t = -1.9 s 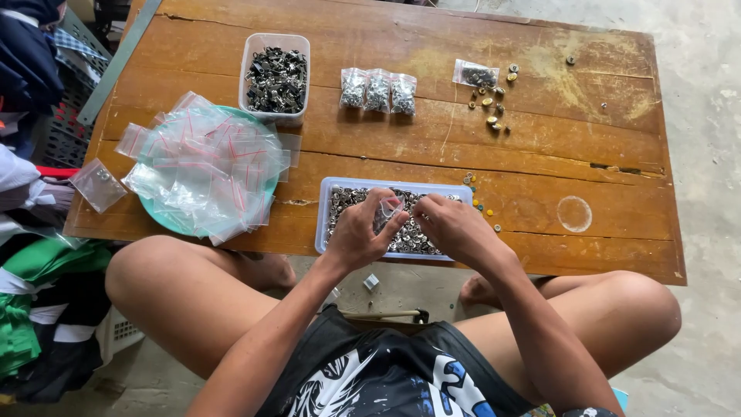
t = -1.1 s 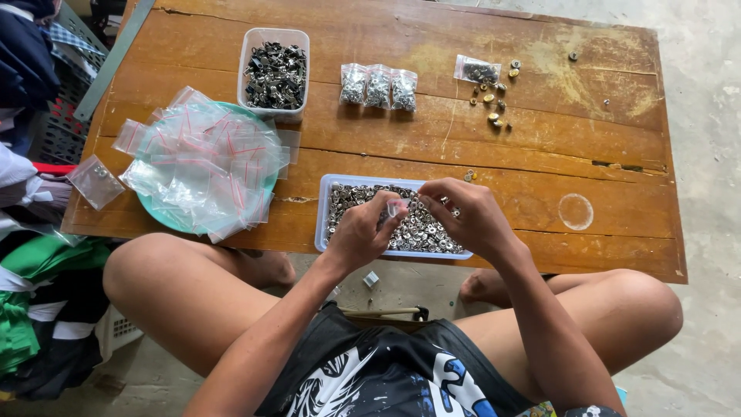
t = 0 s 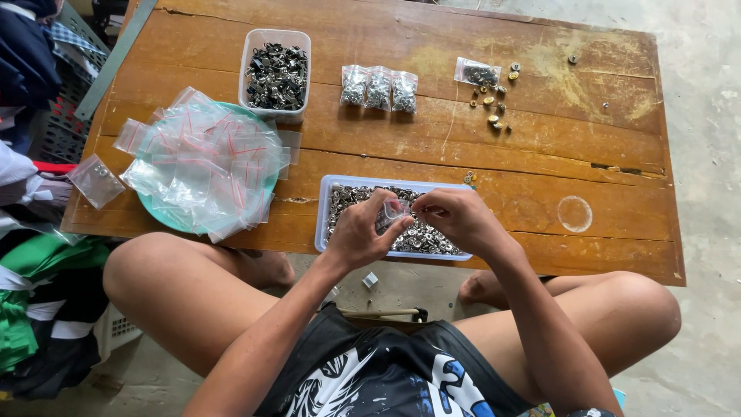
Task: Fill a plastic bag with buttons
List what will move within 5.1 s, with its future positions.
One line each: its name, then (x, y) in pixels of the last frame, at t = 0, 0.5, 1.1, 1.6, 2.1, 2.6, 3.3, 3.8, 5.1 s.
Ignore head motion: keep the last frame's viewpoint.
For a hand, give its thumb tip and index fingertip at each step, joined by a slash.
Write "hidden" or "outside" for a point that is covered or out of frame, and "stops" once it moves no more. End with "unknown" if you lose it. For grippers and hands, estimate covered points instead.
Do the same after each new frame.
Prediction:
left hand: (410, 221)/(397, 211) (413, 222)/(401, 211) (413, 222)/(403, 211) (414, 231)/(408, 215) (412, 226)/(405, 214) (407, 217)/(396, 189) (408, 213)/(397, 205) (412, 212)/(399, 206) (408, 211)/(403, 194)
right hand: (420, 218)/(411, 209) (423, 214)/(417, 208) (424, 209)/(421, 209) (419, 209)/(409, 201) (414, 211)/(408, 207) (411, 231)/(408, 222) (418, 230)/(417, 229) (433, 210)/(421, 206) (423, 228)/(421, 230)

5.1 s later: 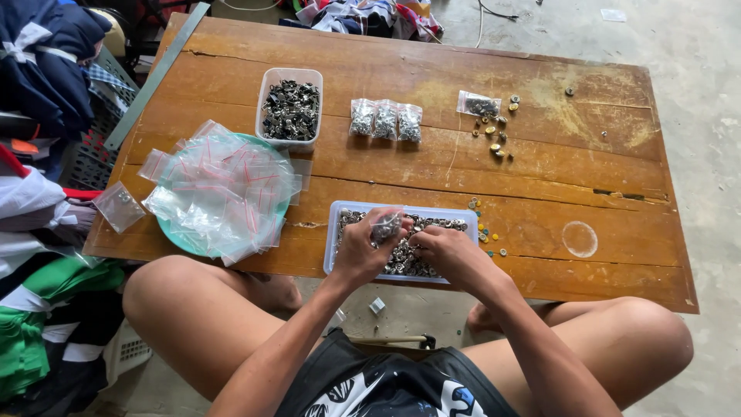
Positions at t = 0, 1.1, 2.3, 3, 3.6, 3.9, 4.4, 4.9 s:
small clear zip bag of silver buttons: (386, 228) (392, 236) (403, 246) (401, 243) (401, 248) stops
left hand: (410, 232)/(406, 215) (414, 235)/(401, 226) (426, 253)/(412, 248) (424, 253)/(425, 244) (419, 263)/(420, 249) (422, 264)/(420, 246) (417, 261)/(422, 237) (428, 272)/(423, 247)
right hand: (426, 248)/(424, 251) (422, 243)/(418, 243) (416, 242)/(409, 237) (424, 242)/(413, 239) (419, 247)/(406, 241) (420, 247)/(404, 241) (421, 246)/(408, 244) (424, 239)/(411, 235)

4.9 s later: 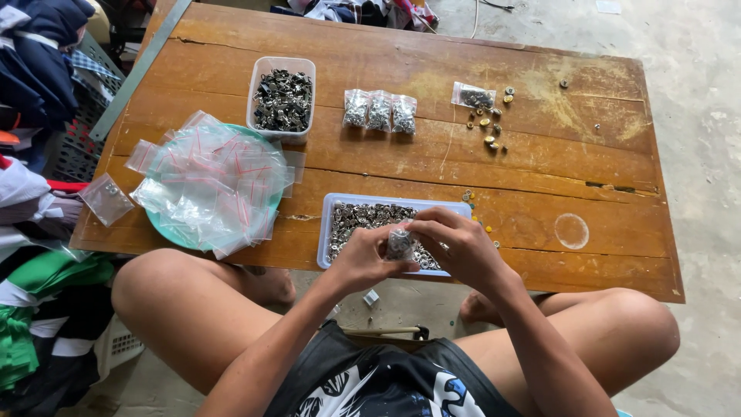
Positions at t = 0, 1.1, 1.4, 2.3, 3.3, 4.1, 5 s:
small clear zip bag of silver buttons: (399, 243) (391, 231) (388, 227) (394, 229) (399, 234) stops
left hand: (423, 266)/(418, 241) (417, 250)/(399, 215) (407, 232)/(397, 217) (412, 240)/(403, 209) (414, 244)/(409, 215) (414, 241)/(400, 225) (414, 244)/(403, 227)
right hand: (418, 233)/(405, 229) (410, 246)/(407, 231) (412, 241)/(410, 239) (416, 230)/(410, 228) (419, 222)/(409, 220) (419, 234)/(410, 235) (421, 226)/(412, 216)

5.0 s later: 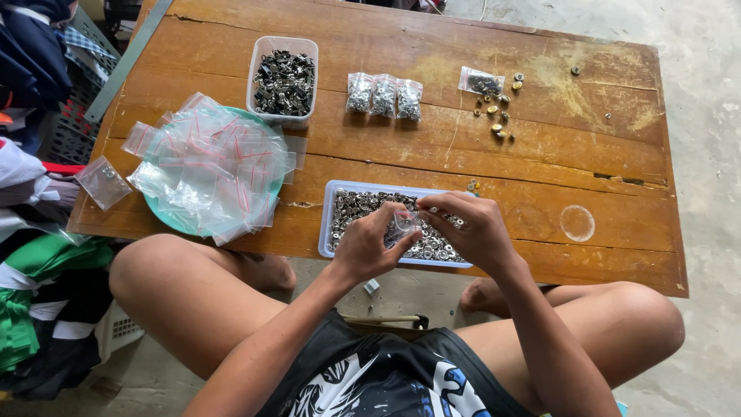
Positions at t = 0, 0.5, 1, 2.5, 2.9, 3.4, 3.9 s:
small clear zip bag of silver buttons: (401, 226) (401, 226) (395, 223) (381, 211) (382, 211) stops
left hand: (419, 235)/(407, 217) (418, 236)/(408, 217) (417, 233)/(401, 219) (407, 218)/(388, 207) stops
right hand: (426, 216)/(417, 206) (425, 212)/(415, 208) (414, 231)/(411, 209) (426, 243)/(428, 210) (413, 247)/(405, 214) (423, 222)/(408, 214) (420, 233)/(412, 220)

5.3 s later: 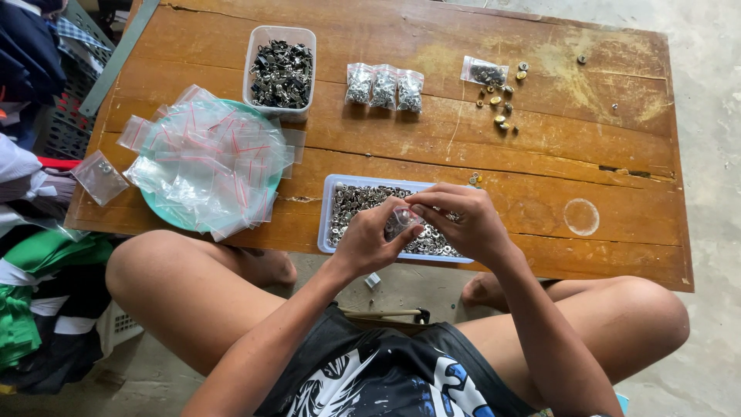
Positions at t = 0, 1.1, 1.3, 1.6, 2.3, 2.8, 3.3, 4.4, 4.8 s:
right hand: (413, 207)/(406, 202) (434, 211)/(426, 207) (435, 208)/(425, 198) (438, 206)/(420, 197) (430, 211)/(416, 206) (421, 225)/(406, 214) (426, 216)/(417, 216) stops

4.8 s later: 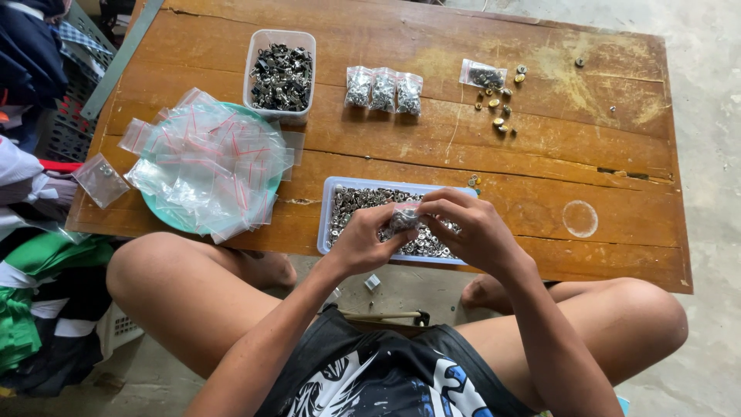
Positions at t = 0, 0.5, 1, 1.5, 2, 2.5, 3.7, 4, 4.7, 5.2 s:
small clear zip bag of silver buttons: (403, 219) (393, 208) (391, 215) (392, 216) (402, 225) (401, 224) (388, 207) (389, 211) (401, 223) (400, 220)
left hand: (421, 231)/(418, 220) (419, 230)/(409, 206) (412, 221)/(405, 211) (413, 221)/(406, 213) (422, 236)/(410, 219) (423, 241)/(411, 220) (411, 216)/(399, 200) (413, 219)/(403, 201) (423, 234)/(414, 209) (418, 230)/(415, 211)
right hand: (426, 217)/(414, 214) (428, 208)/(423, 201) (419, 231)/(419, 228) (420, 237)/(415, 235) (430, 220)/(426, 209) (440, 208)/(428, 203) (422, 237)/(415, 232) (430, 224)/(423, 216) (419, 218)/(409, 210) (424, 209)/(416, 206)

